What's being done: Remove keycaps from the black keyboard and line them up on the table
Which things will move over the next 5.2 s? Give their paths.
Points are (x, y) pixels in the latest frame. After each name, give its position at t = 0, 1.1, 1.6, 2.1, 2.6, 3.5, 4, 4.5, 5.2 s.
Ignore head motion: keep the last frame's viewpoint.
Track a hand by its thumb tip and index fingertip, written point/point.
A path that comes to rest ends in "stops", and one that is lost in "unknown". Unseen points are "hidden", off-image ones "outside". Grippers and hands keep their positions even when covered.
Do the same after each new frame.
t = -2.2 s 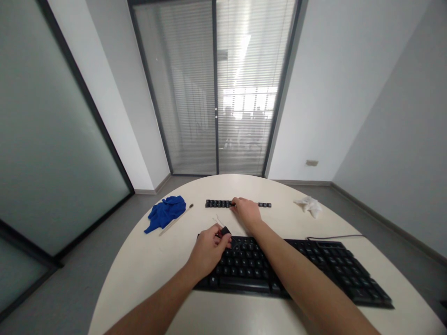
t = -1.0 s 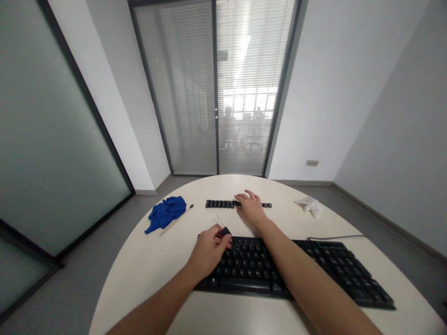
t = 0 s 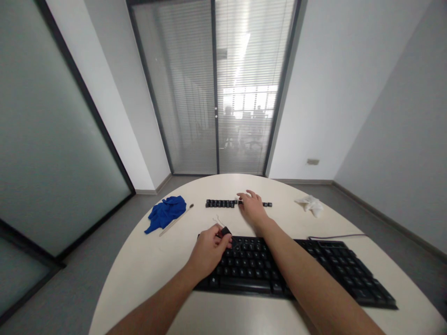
black wire keycap puller: (225, 232) (225, 231) (228, 234) (228, 234) (228, 234) (228, 233) (236, 240) (246, 230) (230, 219)
left hand: (231, 234)/(229, 238) (232, 234)/(231, 239) (234, 236)/(234, 240) (235, 237)/(234, 241) (234, 236)/(235, 240) (234, 237)/(235, 240) (242, 242)/(241, 245) (249, 235)/(247, 240) (236, 220)/(234, 225)
right hand: (243, 204)/(238, 195) (248, 204)/(242, 190) (259, 227)/(255, 226) (252, 221)/(253, 221) (249, 219)/(248, 212) (251, 220)/(251, 213) (252, 219)/(249, 218) (251, 221)/(247, 221) (240, 239)/(238, 230)

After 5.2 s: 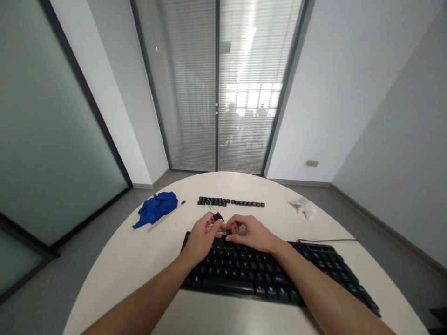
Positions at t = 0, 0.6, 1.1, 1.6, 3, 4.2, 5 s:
black wire keycap puller: (218, 218) (224, 224) (218, 220) (211, 216) (216, 218) (218, 219) (231, 231)
black keycap: (228, 232) (228, 234) (229, 234) (234, 221) (227, 205) stops
left hand: (223, 220)/(222, 224) (227, 226)/(227, 233) (223, 221)/(224, 224) (216, 216)/(215, 221) (220, 220)/(219, 226) (223, 221)/(222, 227) (235, 235)/(232, 241)
right hand: (227, 239)/(226, 230) (226, 236)/(228, 233) (229, 241)/(226, 229) (234, 224)/(233, 222) (233, 205)/(232, 205) (231, 206)/(229, 202) (246, 236)/(246, 239)

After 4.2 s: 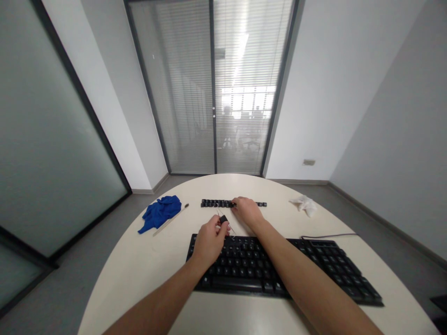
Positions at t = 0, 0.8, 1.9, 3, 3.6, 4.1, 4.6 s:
black wire keycap puller: (223, 220) (238, 231) (236, 228) (238, 231) (231, 224) stops
black keycap: hidden hidden (247, 242) (250, 245) (245, 239) (251, 237) (252, 232)
left hand: (228, 222)/(228, 228) (241, 234)/(239, 241) (242, 232)/(240, 236) (243, 233)/(244, 237) (238, 227)/(236, 232) stops
right hand: (234, 207)/(232, 203) (251, 235)/(251, 239) (250, 246)/(248, 245) (251, 254)/(245, 242) (250, 251)/(243, 247) (251, 240)/(248, 235) (252, 235)/(249, 235)

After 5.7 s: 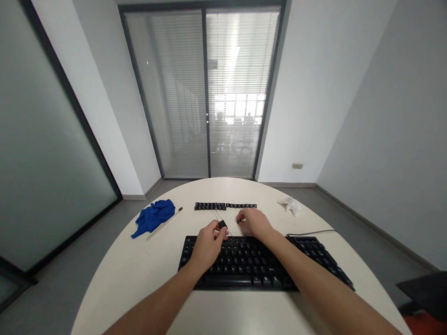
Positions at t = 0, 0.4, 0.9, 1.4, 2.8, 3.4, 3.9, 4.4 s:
black wire keycap puller: (222, 224) (223, 225) (223, 225) (222, 224) (235, 238) (223, 226) (228, 228) (230, 231)
black keycap: (238, 221) (230, 210) stops
left hand: (227, 227)/(227, 233) (228, 227)/(227, 233) (228, 227)/(227, 233) (227, 226)/(227, 233) (237, 242)/(233, 249) (228, 228)/(227, 233) (232, 231)/(233, 237) (234, 235)/(234, 241)
right hand: (244, 222)/(239, 220) (234, 211)/(230, 209) (233, 209)/(230, 206) (232, 209)/(229, 206) (242, 237)/(239, 241) (237, 244)/(234, 243) (237, 248)/(235, 241) (238, 253)/(236, 239)

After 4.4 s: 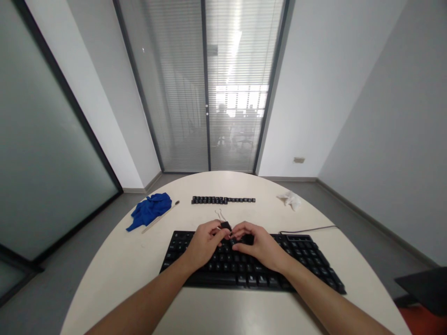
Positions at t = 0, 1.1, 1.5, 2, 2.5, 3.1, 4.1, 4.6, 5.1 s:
black wire keycap puller: (226, 226) (221, 222) (221, 221) (221, 222) (222, 222) (222, 222) (222, 222) (226, 226) (236, 235)
black keycap: (233, 240) (240, 226) (238, 215) (232, 203) stops
left hand: (229, 230)/(230, 236) (225, 224)/(224, 231) (225, 225)/(224, 232) (225, 225)/(225, 232) (224, 225)/(225, 232) (224, 225)/(224, 232) (225, 225)/(225, 232) (230, 230)/(230, 237) (237, 238)/(235, 244)
right hand: (233, 248)/(232, 234) (242, 228)/(239, 225) (243, 217)/(241, 216) (235, 205)/(233, 203) (233, 203)/(231, 200) (232, 203)/(231, 200) (232, 203)/(232, 204) (237, 213)/(236, 209) (241, 231)/(240, 236)

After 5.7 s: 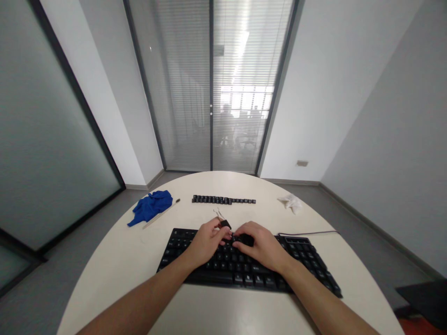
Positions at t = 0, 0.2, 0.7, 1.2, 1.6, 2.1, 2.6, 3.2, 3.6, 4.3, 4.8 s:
black keycap: (234, 239) (236, 240) (231, 234) (240, 226) (241, 216) (237, 204) stops
left hand: (230, 227)/(231, 229) (231, 229)/(233, 233) (228, 225)/(226, 229) (226, 225)/(225, 230) (226, 226)/(225, 230) (227, 226)/(224, 232) (228, 226)/(226, 232) (228, 226)/(226, 232) (228, 226)/(226, 233) (232, 231)/(232, 236) (232, 234)/(228, 244)
right hand: (236, 244)/(235, 238) (238, 246)/(236, 238) (234, 250)/(230, 245) (243, 229)/(242, 225) (246, 218)/(244, 217) (239, 206)/(238, 204) (237, 205)/(236, 202) (236, 204)/(235, 201) (236, 204)/(235, 200) (246, 232)/(243, 226) (243, 243)/(237, 236)

